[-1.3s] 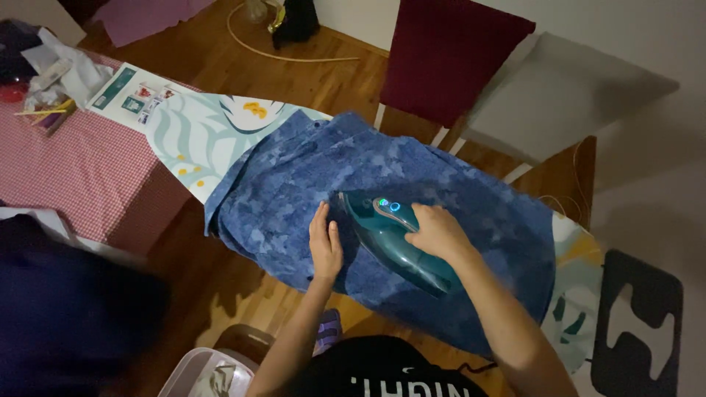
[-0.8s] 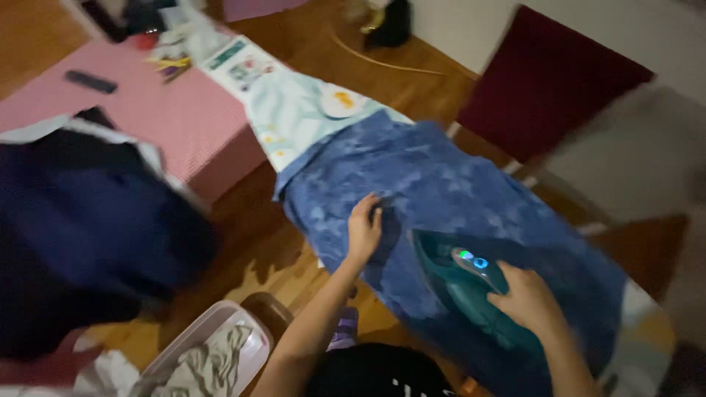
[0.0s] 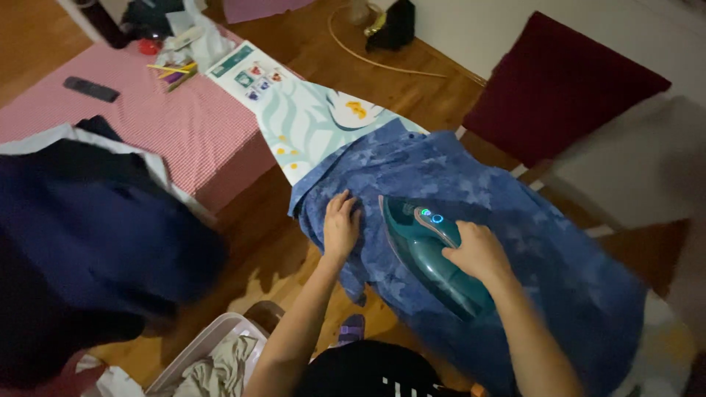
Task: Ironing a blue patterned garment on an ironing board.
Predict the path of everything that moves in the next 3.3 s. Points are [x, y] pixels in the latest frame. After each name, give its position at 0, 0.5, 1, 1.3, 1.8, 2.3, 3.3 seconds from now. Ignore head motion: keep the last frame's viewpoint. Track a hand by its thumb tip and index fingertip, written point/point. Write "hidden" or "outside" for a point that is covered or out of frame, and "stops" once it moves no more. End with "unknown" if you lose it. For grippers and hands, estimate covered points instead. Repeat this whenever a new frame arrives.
teal steam iron: [434, 256] [471, 281] [444, 257] [472, 270] [448, 238] [464, 242] [509, 289]
left hand: [358, 211]/[354, 199] [372, 209]/[370, 193] [382, 188]/[372, 166] [379, 173]/[376, 173] [396, 163]/[394, 146] [390, 134]/[387, 133] [413, 168]/[409, 145]
right hand: [445, 252]/[456, 234] [481, 284]/[492, 274] [457, 254]/[469, 242] [485, 274]/[496, 263] [458, 236]/[469, 229] [471, 238]/[485, 232] [519, 288]/[537, 287]

